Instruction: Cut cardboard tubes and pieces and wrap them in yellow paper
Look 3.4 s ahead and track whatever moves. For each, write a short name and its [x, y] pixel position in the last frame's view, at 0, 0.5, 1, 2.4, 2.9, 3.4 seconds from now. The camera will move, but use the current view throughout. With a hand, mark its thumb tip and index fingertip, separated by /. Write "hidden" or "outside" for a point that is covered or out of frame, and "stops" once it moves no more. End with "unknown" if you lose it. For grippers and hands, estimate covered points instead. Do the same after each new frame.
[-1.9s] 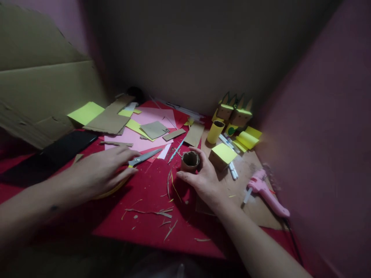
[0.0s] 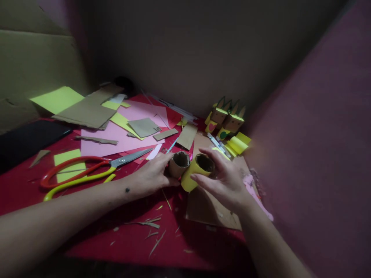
brown cardboard tube: [179, 164] [171, 168] [171, 169] [169, 161] [175, 175] [186, 174]
yellow paper-wrapped tube: [195, 172] [189, 175] [189, 175] [211, 135] [217, 135] [217, 135]
left hand: [181, 183]/[182, 167] [167, 186]/[174, 177] [167, 188]/[176, 174] [177, 177]/[172, 164] [177, 200]/[181, 182] [181, 179]/[182, 169]
right hand: [193, 175]/[196, 152] [183, 182]/[192, 148] [182, 184]/[190, 149] [208, 137]/[215, 125] [170, 186]/[174, 155] unknown

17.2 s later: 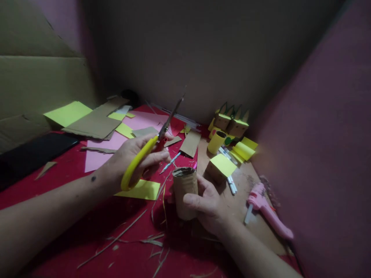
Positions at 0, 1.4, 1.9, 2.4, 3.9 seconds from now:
scissors with red and yellow handles: [159, 138] [163, 145] [138, 151] [119, 159] [101, 168]
brown cardboard tube: [186, 192] [198, 196] [189, 191] [188, 191] [186, 178]
left hand: [175, 155]/[167, 151] [173, 159]/[171, 151] [137, 159]/[140, 150] [113, 172]/[124, 164] [165, 158]/[171, 149]
right hand: [181, 199]/[176, 180] [210, 181]/[181, 177] [180, 202]/[188, 172] [176, 204]/[179, 173] [195, 194]/[206, 163]

